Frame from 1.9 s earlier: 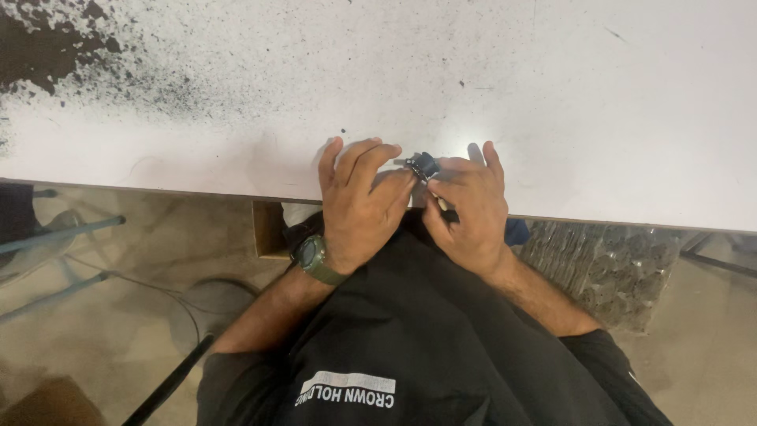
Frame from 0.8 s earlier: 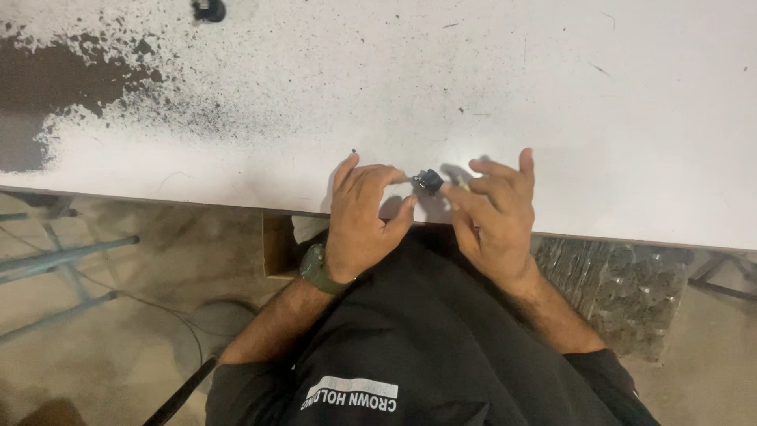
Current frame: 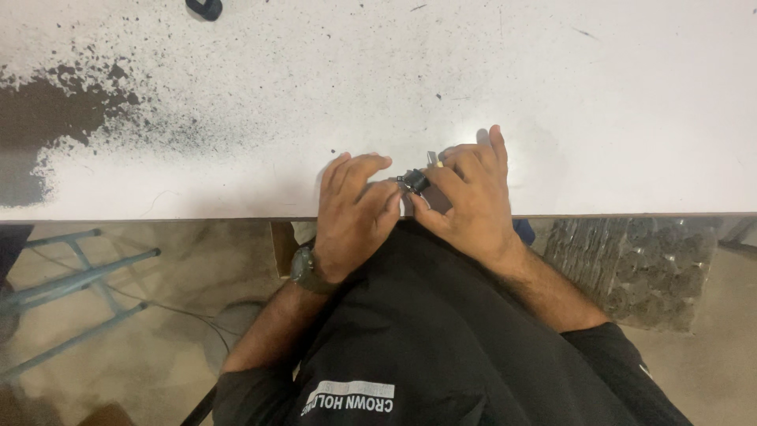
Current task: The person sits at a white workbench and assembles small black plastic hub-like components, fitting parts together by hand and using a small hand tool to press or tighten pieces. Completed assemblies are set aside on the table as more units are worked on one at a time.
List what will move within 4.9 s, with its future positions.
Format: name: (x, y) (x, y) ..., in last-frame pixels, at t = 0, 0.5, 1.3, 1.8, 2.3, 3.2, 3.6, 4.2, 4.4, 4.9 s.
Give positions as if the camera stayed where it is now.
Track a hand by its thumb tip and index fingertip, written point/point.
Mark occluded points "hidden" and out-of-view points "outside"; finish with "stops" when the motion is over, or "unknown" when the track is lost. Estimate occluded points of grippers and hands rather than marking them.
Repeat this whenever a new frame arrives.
small cutter blade with taped handle: (435, 161) (437, 167) (454, 218) (458, 218) (556, 117) (430, 142) (446, 155) (449, 213) stops
black plastic hub component: (415, 181) (412, 197) (411, 197) (408, 195) outside stops
black plastic hub component: (203, 7) hidden hidden hidden outside (405, 173) (420, 182) stops
left hand: (397, 195)/(394, 187) (397, 190)/(390, 186) (418, 198)/(405, 197) (416, 198)/(403, 196) outside (400, 193)/(385, 150) (411, 191)/(411, 183) (415, 198)/(411, 191) (415, 203)/(413, 195) (417, 197)/(414, 191)
right hand: (416, 201)/(427, 177) (420, 207)/(429, 183) (445, 209)/(446, 202) (448, 205)/(444, 200) (555, 134)/(565, 119) (414, 191)/(421, 154) (426, 191)/(436, 166) (440, 207)/(444, 200) stops

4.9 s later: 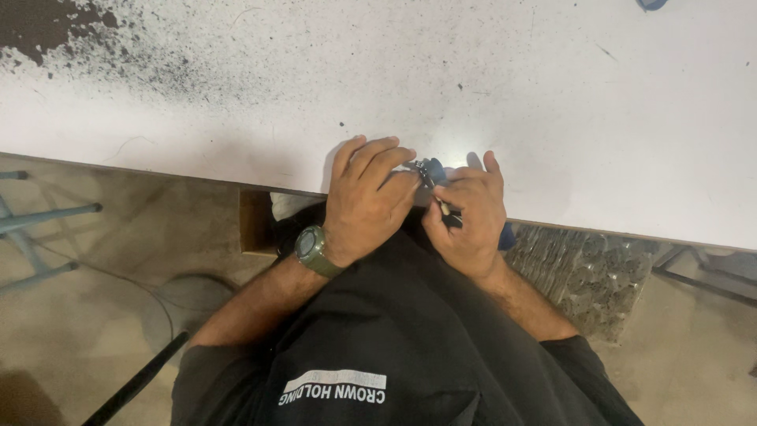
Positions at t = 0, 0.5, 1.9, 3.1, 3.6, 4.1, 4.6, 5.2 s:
small cutter blade with taped handle: (444, 207) (443, 208) (446, 156) (450, 208) (458, 213) (558, 135) (524, 123) (520, 115)
black plastic hub component: (431, 172) (430, 171) (425, 172) (432, 179) (437, 179) (640, 12) stops
left hand: (415, 183)/(414, 177) (413, 185)/(413, 180) (401, 181)/(403, 174) (418, 188)/(410, 183) (423, 191)/(415, 186) (363, 150)/(364, 142) (262, 127)/(255, 123) (229, 124)/(240, 143)
right hand: (434, 198)/(439, 193) (437, 197)/(438, 196) (424, 187)/(438, 165) (437, 198)/(444, 187) (444, 199)/(447, 192) (552, 143)/(567, 131) (524, 134)/(540, 116) (518, 125)/(535, 106)

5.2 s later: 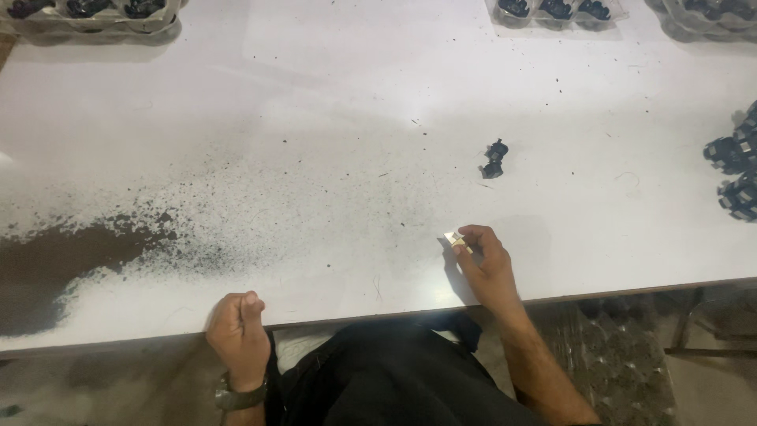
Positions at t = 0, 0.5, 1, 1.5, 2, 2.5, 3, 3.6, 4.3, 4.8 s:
small cutter blade with taped handle: (455, 240) (458, 244) (460, 239) (451, 240) (415, 261) (422, 268) (428, 311) stops
black plastic hub component: hidden (207, 162) (207, 162) (350, 229) (399, 271) (405, 275) stops
left hand: (251, 293)/(258, 307) (259, 395)/(246, 408) (236, 192)/(194, 135) (367, 238)/(359, 228) (399, 304)/(381, 278) (397, 302)/(395, 291) (396, 299)/(393, 290) (403, 299)/(400, 290) (405, 305)/(403, 297) (398, 298)/(395, 292)
right hand: (457, 247)/(463, 232) (461, 250)/(465, 233) (462, 242)/(467, 227) (455, 260)/(446, 248) (404, 296)/(409, 267) (410, 301)/(419, 278) (420, 309)/(421, 298) stops

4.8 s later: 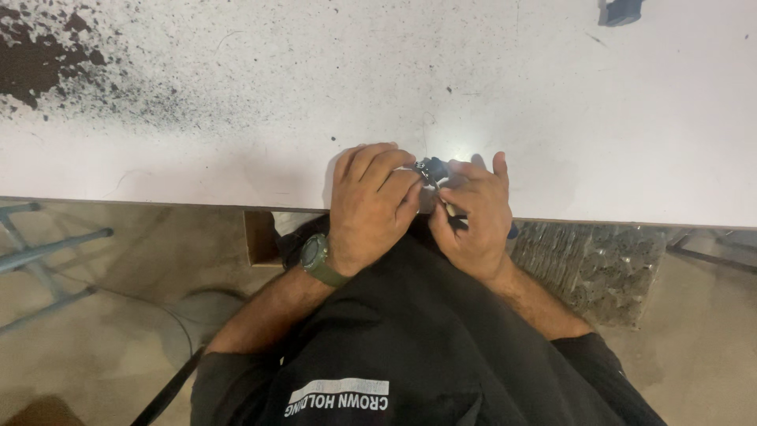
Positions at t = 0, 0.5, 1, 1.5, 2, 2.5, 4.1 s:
small cutter blade with taped handle: (451, 209) (449, 209) (472, 161) (459, 146) (448, 156) (456, 200) (530, 133)
black plastic hub component: (433, 172) (429, 172) (432, 169) (446, 166) (439, 181) (432, 184) (719, 36)
left hand: (417, 185)/(414, 178) (416, 186)/(416, 178) (410, 177)/(406, 149) (412, 179)/(412, 168) (412, 176)/(408, 165) (420, 189)/(410, 187) outside
right hand: (441, 199)/(447, 195) (443, 198)/(444, 197) (466, 180)/(461, 169) (434, 185)/(450, 159) (430, 195)/(440, 170) (449, 197)/(456, 189) (527, 150)/(526, 141)

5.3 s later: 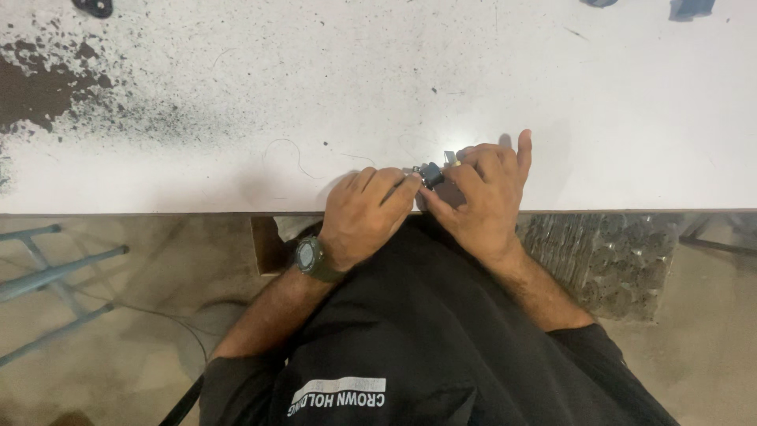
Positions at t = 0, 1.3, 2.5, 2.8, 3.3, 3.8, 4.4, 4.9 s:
small cutter blade with taped handle: (453, 160) (442, 212) (463, 167) (437, 149) (438, 155) (437, 155) (447, 212) (536, 123)
black plastic hub component: (429, 175) (423, 177) (419, 171) (424, 169) (421, 176) (420, 179) (426, 179) outside
left hand: (409, 193)/(415, 175) (415, 192)/(414, 186) (403, 186)/(392, 164) (411, 179)/(409, 169) (408, 194)/(412, 184) (401, 187)/(396, 183) (412, 193)/(405, 190) (358, 142)/(349, 133)
right hand: (426, 190)/(446, 172) (430, 204)/(435, 194) (452, 182)/(449, 173) (422, 191)/(429, 161) (421, 193)/(429, 169) (424, 197)/(431, 169) (436, 202)/(439, 196) (529, 131)/(545, 122)

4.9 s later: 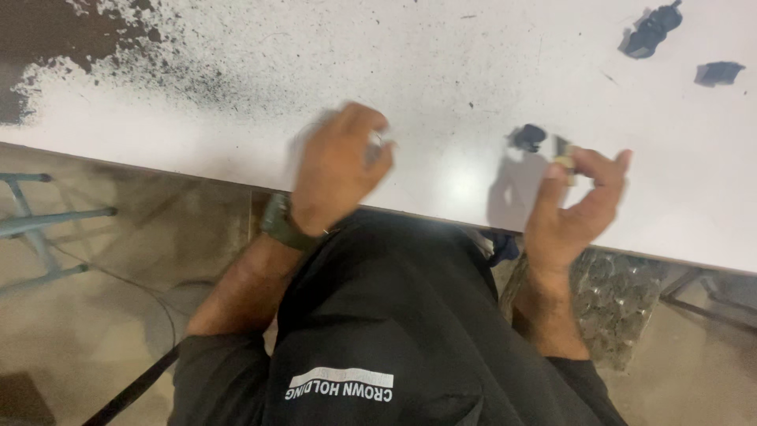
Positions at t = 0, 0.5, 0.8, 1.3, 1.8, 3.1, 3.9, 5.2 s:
small cutter blade with taped handle: (563, 157) (545, 155) (478, 163) (466, 166) (477, 176) (459, 220) (459, 221) (487, 170)
black plastic hub component: hidden outside (427, 160) (446, 180) stops
left hand: (388, 144)/(382, 134) outside (428, 178)/(423, 149) (414, 193)/(425, 168) (425, 196)/(423, 192) (431, 200)/(429, 194) (428, 196)/(429, 189) (422, 179)/(420, 165)
right hand: (554, 164)/(572, 158) (540, 169)/(539, 161) (452, 203)/(468, 173) (439, 198)/(459, 175) (454, 203)/(466, 187) (451, 210)/(456, 203) (453, 210)/(458, 205) (473, 194)/(472, 178)

